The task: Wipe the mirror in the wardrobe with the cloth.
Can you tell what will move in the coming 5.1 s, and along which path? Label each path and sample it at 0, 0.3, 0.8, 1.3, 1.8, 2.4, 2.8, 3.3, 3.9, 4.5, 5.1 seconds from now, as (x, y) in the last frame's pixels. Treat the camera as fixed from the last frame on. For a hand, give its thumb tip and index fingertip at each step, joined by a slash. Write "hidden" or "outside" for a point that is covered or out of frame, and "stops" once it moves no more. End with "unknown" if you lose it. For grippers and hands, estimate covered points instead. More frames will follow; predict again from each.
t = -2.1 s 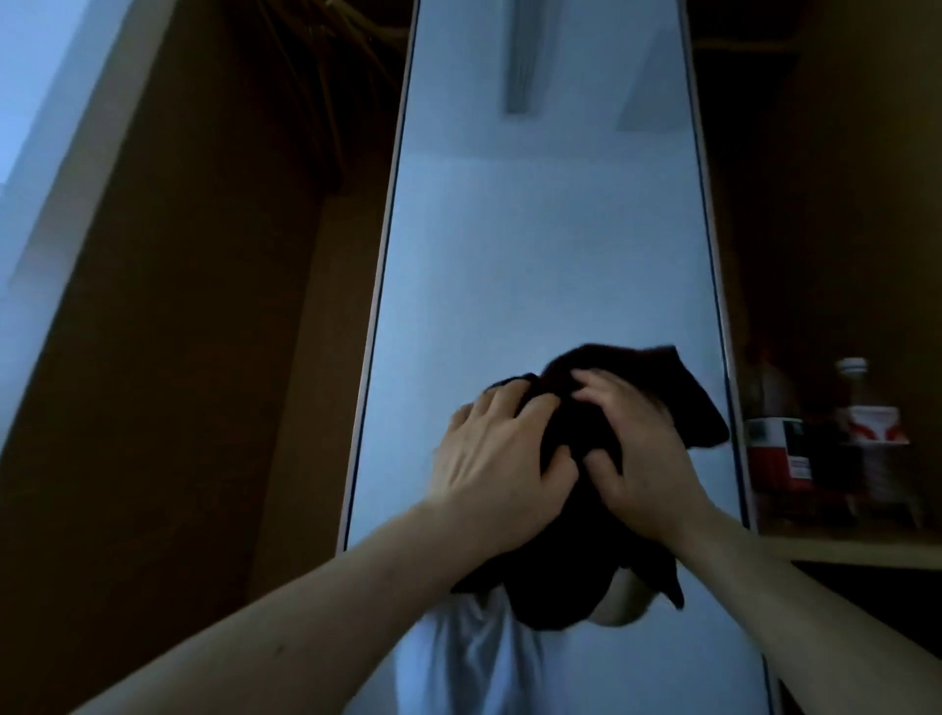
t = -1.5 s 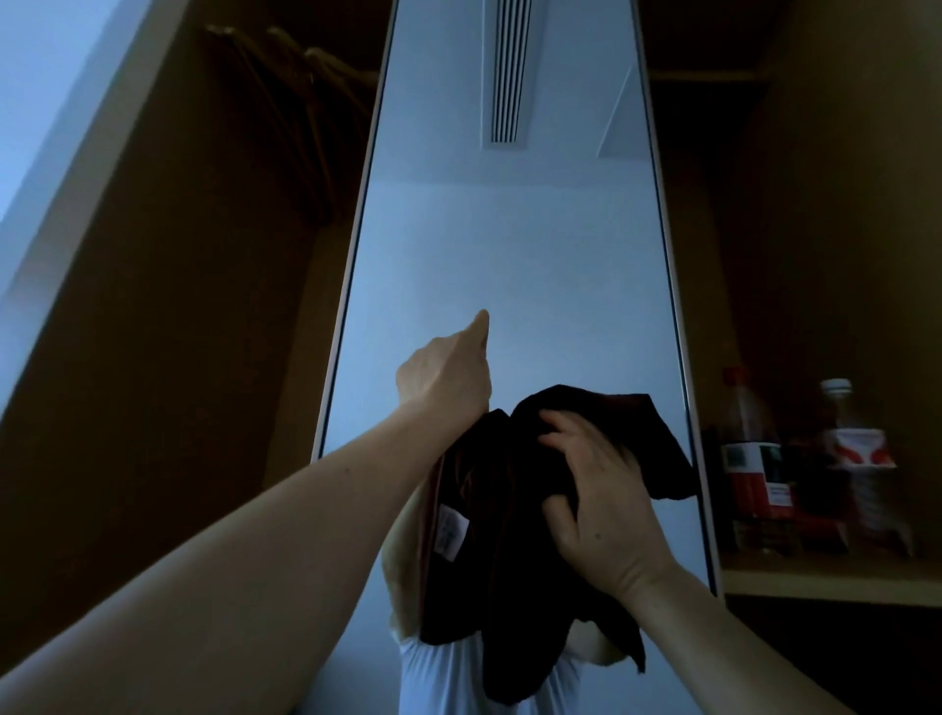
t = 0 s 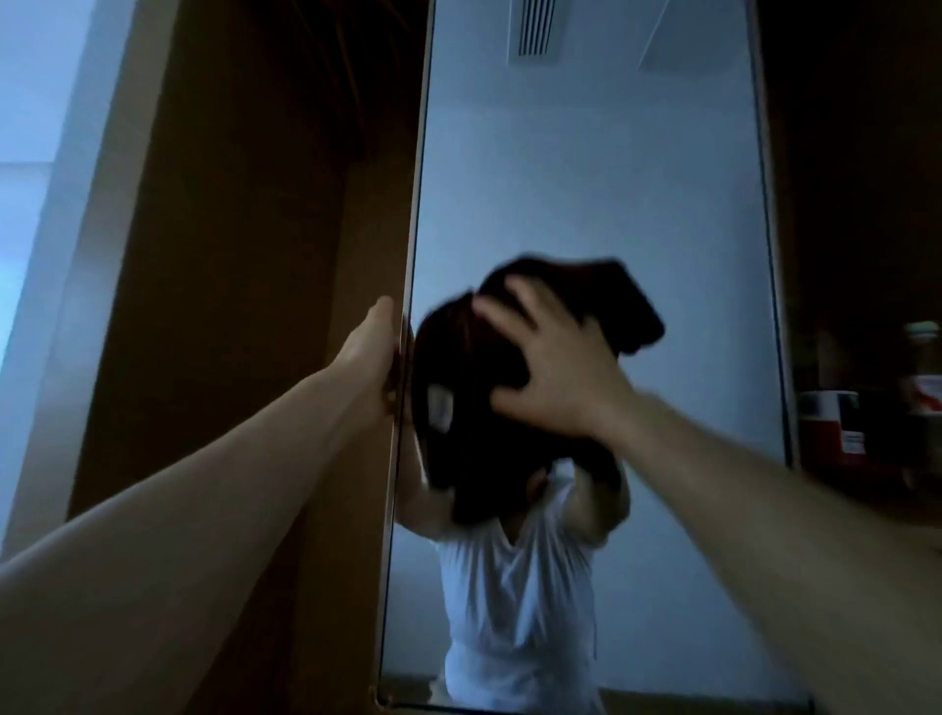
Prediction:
dark brown cloth: (515, 380) (497, 312) (498, 228) (494, 397) (575, 426) (681, 189) (672, 495) (710, 313) (711, 604) (669, 43) (664, 153)
left hand: (393, 304)/(426, 345) (386, 289)/(437, 342) (373, 282)/(406, 352) (381, 295)/(415, 356) (405, 290)/(411, 355) (690, 236)/(635, 149) (626, 499)/(643, 443) (693, 310)/(686, 281) (657, 648)/(699, 564) (634, 24)/(657, 5) (646, 115)/(640, 146)
right hand: (486, 389)/(477, 287) (469, 348)/(456, 259) (475, 261)/(440, 181) (504, 455)/(430, 395) (598, 499)/(514, 411) (666, 202)/(647, 143) (720, 587)/(674, 460) (728, 332)/(721, 285) (742, 621)/(728, 573) (711, 38)/(689, 23) (690, 160)/(687, 141)

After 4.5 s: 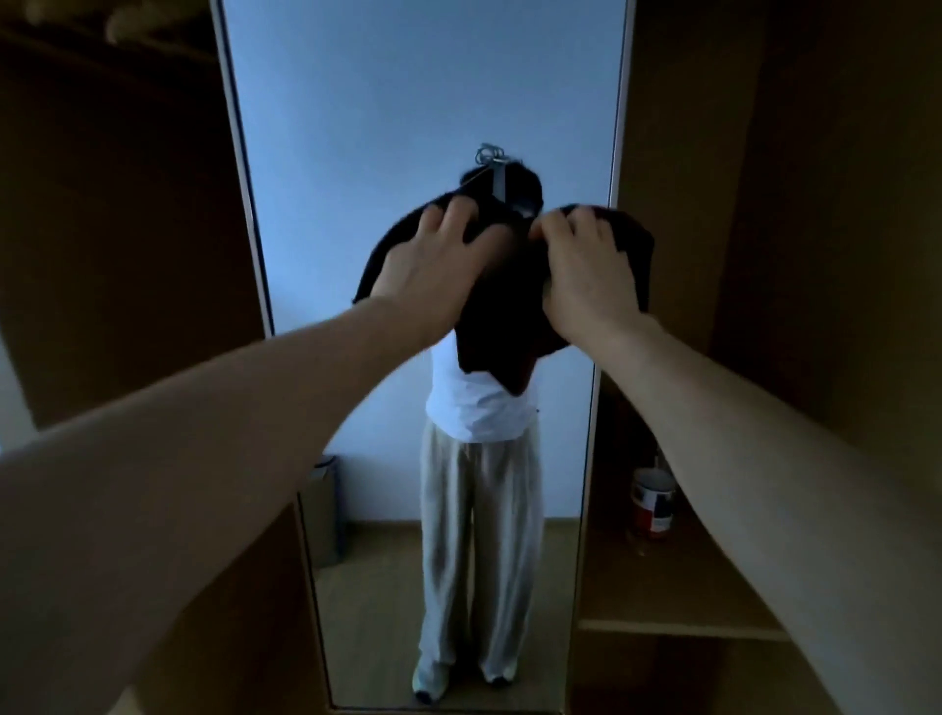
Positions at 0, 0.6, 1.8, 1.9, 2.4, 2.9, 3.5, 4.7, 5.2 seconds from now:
dark brown cloth: (508, 280) (492, 416) (501, 305) (497, 348) (511, 80) (506, 54) (520, 8) (510, 102) outside
left hand: (464, 282)/(498, 228) (470, 399)/(477, 390) (472, 297)/(492, 251) (451, 355)/(478, 316) (478, 93)/outside (493, 86)/outside (515, 29)/outside (501, 127)/(505, 22) outside
right hand: (555, 266)/(539, 231) (518, 411)/(522, 383) (534, 308)/(529, 259) (524, 348)/(513, 304) (526, 89)/(540, 17) (526, 80)/outside (540, 39)/outside (514, 93)/outside outside

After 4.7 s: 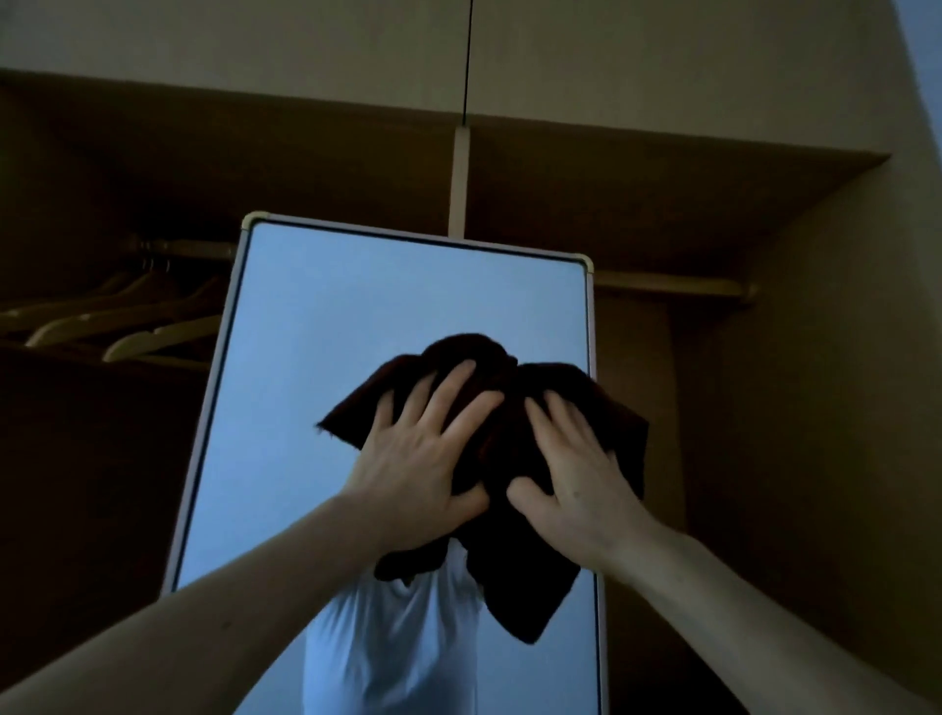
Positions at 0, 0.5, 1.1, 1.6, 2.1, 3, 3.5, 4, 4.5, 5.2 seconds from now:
dark brown cloth: (497, 464) (476, 356) (400, 348) (299, 348) (297, 354) (299, 400) (394, 418) (343, 633) outside outside
left hand: (488, 485)/(492, 394) (475, 361)/(477, 270) (250, 275)/(256, 300) (222, 273)/(266, 298) (204, 272)/(268, 304) (215, 284)/(267, 322) (218, 283)/(255, 311) (215, 325)/(266, 362) (187, 447)/(252, 491) (182, 447)/(232, 506)
right hand: (505, 470)/(517, 382) (446, 265)/(498, 263) (350, 320)/(396, 242) (227, 310)/(244, 236) (236, 313)/(243, 247) (253, 388)/(245, 315) (358, 395)/(403, 323) (292, 651)/(300, 540) outside/(198, 668) outside

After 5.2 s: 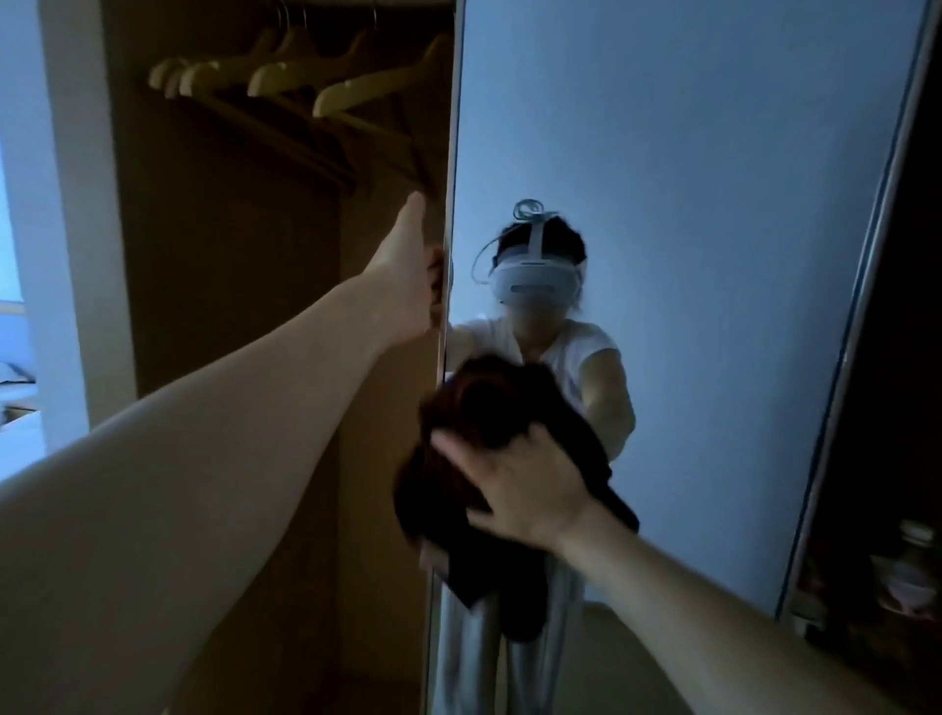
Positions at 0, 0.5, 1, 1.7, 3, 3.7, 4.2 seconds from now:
dark brown cloth: (503, 486) (715, 214) (785, 378) (703, 545) (723, 436) (644, 713) outside
left hand: (428, 195)/(475, 257) (627, 228)/(568, 126) (739, 357)/(759, 275) (687, 502)/(722, 464) (696, 485)/(717, 397) outside/(622, 694) outside
right hand: (463, 518)/(440, 426) (663, 212)/(691, 113) (733, 356)/(779, 272) (699, 586)/(730, 510) (729, 432)/(759, 358) outside/(670, 684) outside

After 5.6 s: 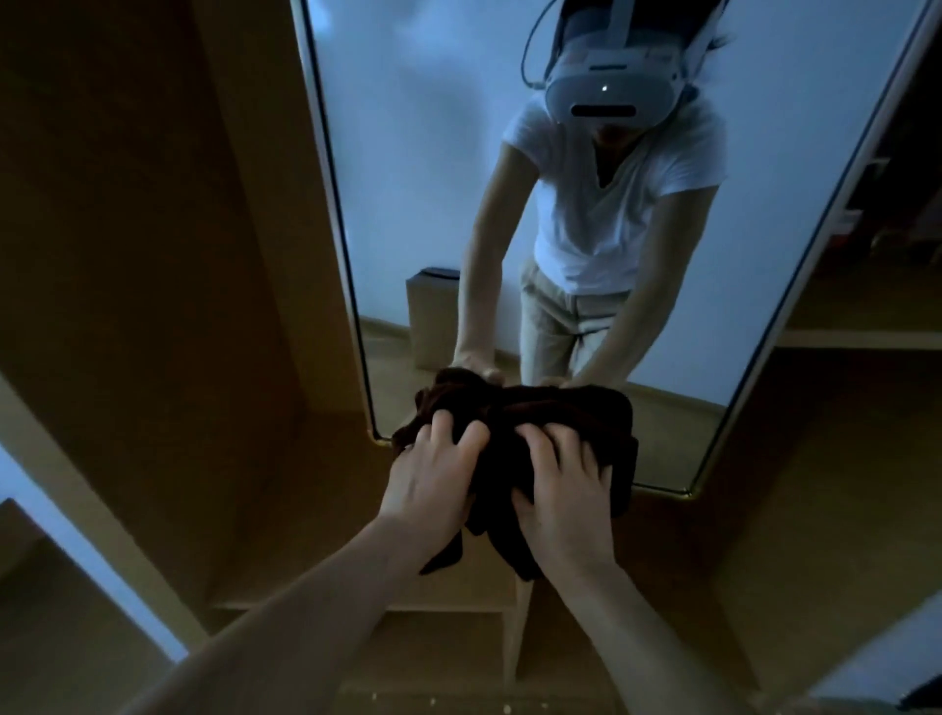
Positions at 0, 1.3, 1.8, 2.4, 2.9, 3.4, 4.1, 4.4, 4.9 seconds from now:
dark brown cloth: (512, 457) (628, 395) outside hidden hidden hidden hidden hidden hidden
left hand: (481, 472)/(486, 424) (579, 436)/(623, 395) outside unknown
right hand: (507, 492)/(520, 431) (644, 400)/(666, 391) outside unknown

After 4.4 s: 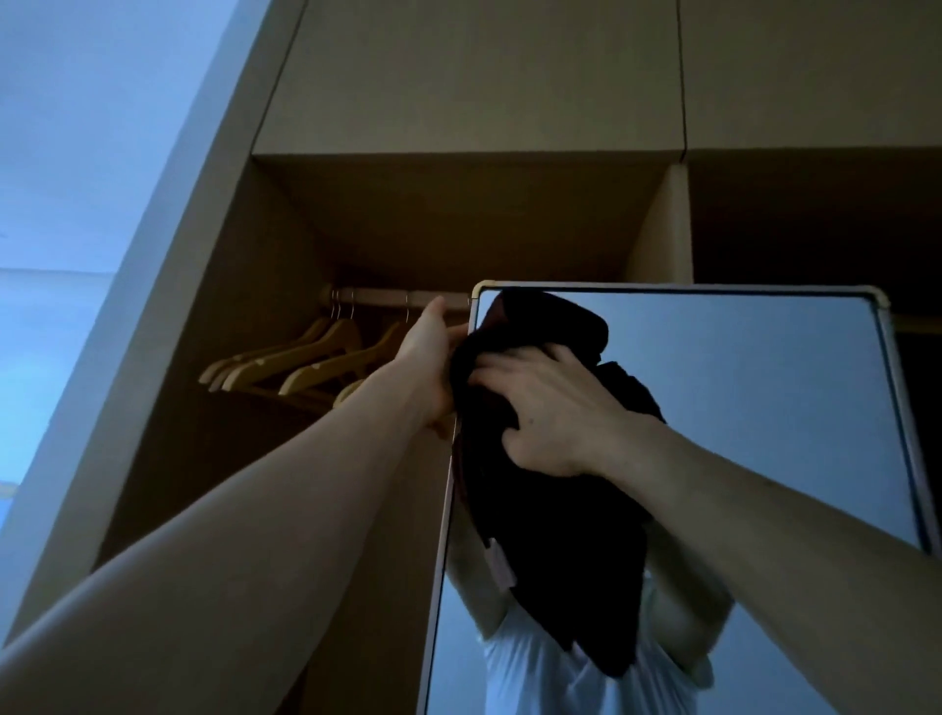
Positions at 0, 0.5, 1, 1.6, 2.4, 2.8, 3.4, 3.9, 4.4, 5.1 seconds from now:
dark brown cloth: (552, 472) (520, 638) (514, 487) (612, 423) (534, 375) (510, 383) (624, 406) (706, 418) (827, 416) (849, 551)
left hand: (445, 300)/(491, 335) (443, 300)/(484, 330) (444, 294)/(493, 334) (488, 332)/(489, 352) (471, 319)/(486, 325) (469, 322)/(483, 330) (485, 300)/(474, 289) (664, 279)/(659, 277) (739, 295)/(714, 285) (909, 354)/(889, 354)
right hand: (495, 420)/(456, 368) (483, 647)/(457, 561) (473, 432)/(454, 354) (595, 361)/(597, 315) (516, 280)/(507, 257) (495, 280)/(514, 273) (604, 300)/(605, 259) (672, 303)/(666, 262) (824, 300)/(807, 282) (874, 426)/(870, 379)

